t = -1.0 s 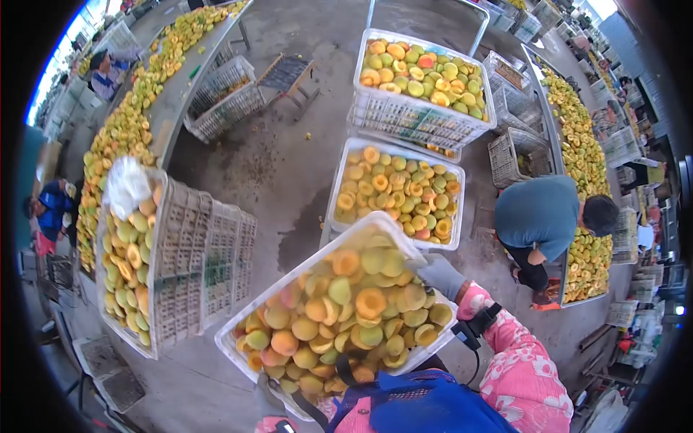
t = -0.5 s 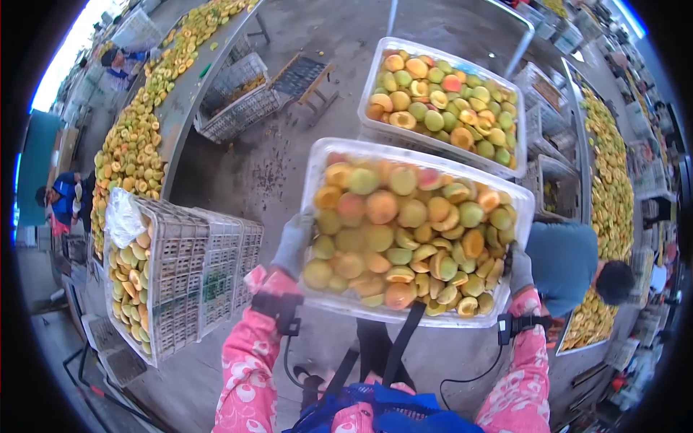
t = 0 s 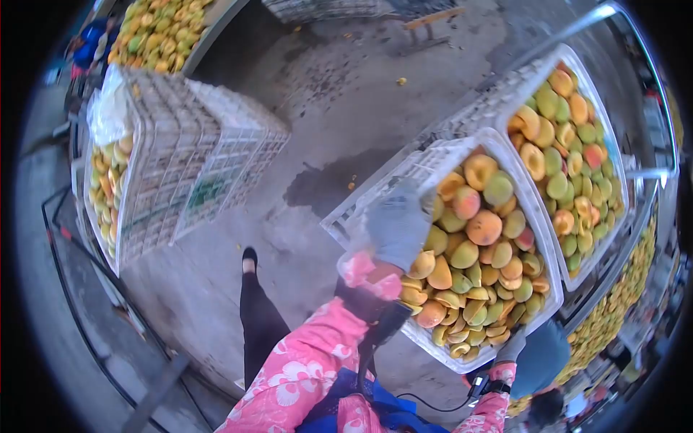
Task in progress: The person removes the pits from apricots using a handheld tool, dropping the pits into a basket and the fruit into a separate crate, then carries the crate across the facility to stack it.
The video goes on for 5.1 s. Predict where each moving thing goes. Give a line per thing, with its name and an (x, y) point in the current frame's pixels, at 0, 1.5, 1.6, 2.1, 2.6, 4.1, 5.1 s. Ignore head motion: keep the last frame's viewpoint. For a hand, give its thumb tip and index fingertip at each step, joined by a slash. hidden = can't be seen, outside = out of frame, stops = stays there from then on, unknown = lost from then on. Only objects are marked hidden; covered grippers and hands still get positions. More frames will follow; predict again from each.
clear plastic bag with white contents: (110, 110) (95, 107) (99, 103) (117, 108) (88, 100) (189, 21) (184, 23)
left hand: (429, 189)/(409, 194) (92, 116)/(74, 110) (90, 109)/(76, 106) (102, 101)/(105, 104) (77, 117)/(78, 120) (179, 41)/(180, 46) (160, 35)/(160, 36)
right hand: (525, 321)/(516, 317) (465, 281)/(478, 274) (430, 241)/(442, 230) (284, 78)/(328, 84) (386, 20)/(388, 24) outside outside

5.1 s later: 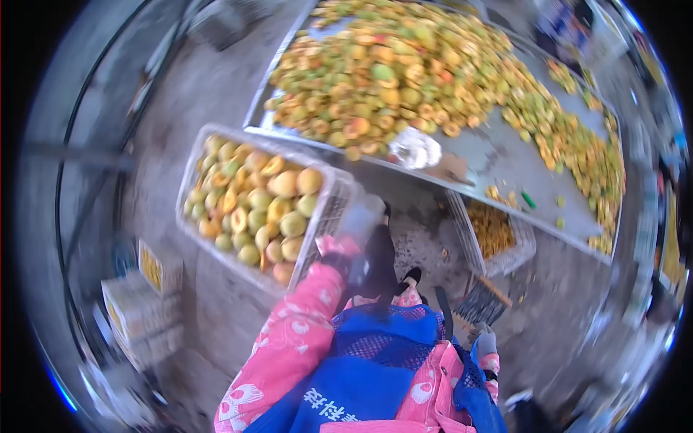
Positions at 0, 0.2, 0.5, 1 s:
left hand: (377, 212)/(377, 207) (345, 266)/(349, 263) (291, 305)/(296, 300) (219, 283)/(207, 282)
right hand: (481, 322)/(474, 323) (496, 285)/(490, 289) (402, 212)/(402, 214) (280, 207)/(264, 178)

